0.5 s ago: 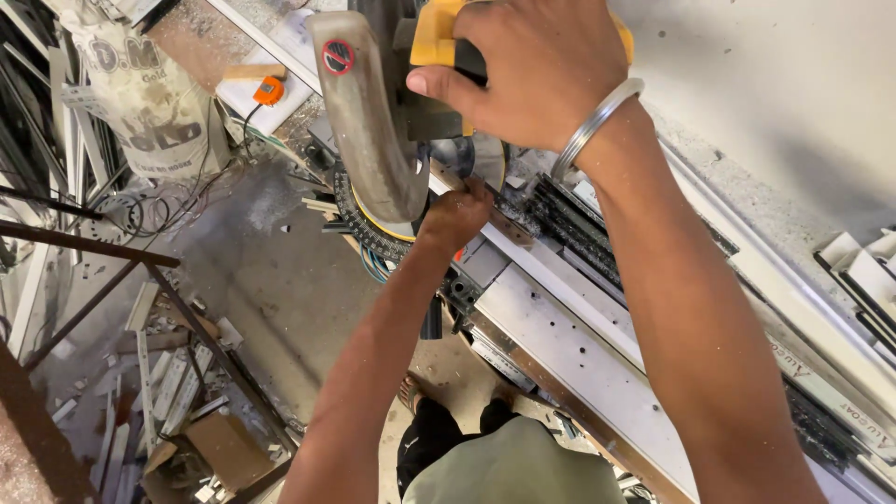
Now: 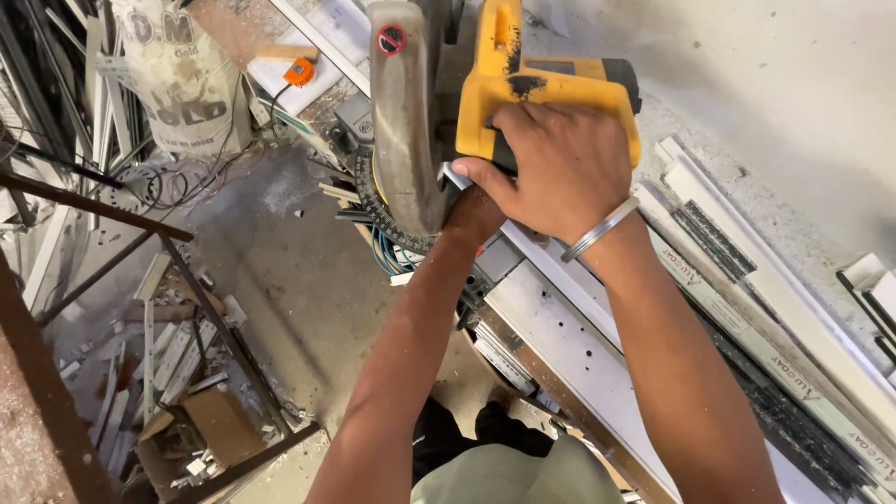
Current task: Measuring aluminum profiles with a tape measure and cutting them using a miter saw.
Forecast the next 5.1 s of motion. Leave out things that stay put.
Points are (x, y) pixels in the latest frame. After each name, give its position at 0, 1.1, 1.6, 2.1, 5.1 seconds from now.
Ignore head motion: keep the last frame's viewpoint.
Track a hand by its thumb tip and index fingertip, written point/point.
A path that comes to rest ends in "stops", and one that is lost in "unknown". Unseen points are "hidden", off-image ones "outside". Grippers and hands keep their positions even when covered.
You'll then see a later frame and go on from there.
yellow and black miter saw: (469, 115) (453, 132) (472, 46) (529, 62) outside
long white aluminum profile: (567, 287) (673, 359) (604, 323) (579, 337) (579, 337)
white aluminum profile piece: (322, 45) (322, 45) (322, 45) outside hidden
orange pen: (479, 251) hidden (494, 277) (415, 171) (333, 146)
left hand: (526, 185)/(523, 160) (525, 190)/(514, 161) (500, 233)/(511, 204) (432, 143)/(443, 113) (366, 153)/(387, 145)
right hand: (458, 167)/(508, 131) (454, 238)/(492, 201) outside (800, 113)/(803, 132) outside

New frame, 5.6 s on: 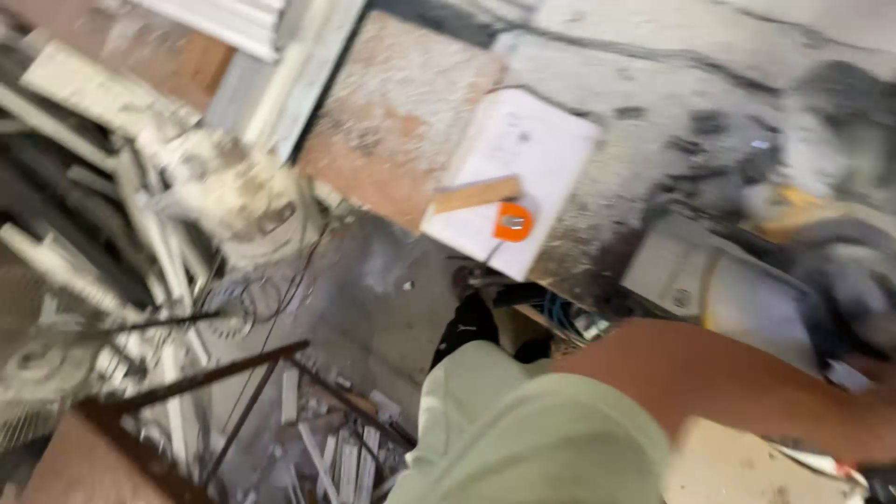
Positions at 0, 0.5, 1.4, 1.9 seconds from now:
orange pen: hidden hidden (411, 260) (454, 302)
orange tape measure: (512, 221) (512, 221) (512, 276) (530, 327)
left hand: (842, 359)/(838, 346) (895, 449)/(888, 427) (459, 229)/(458, 208) (505, 312)/(516, 287)

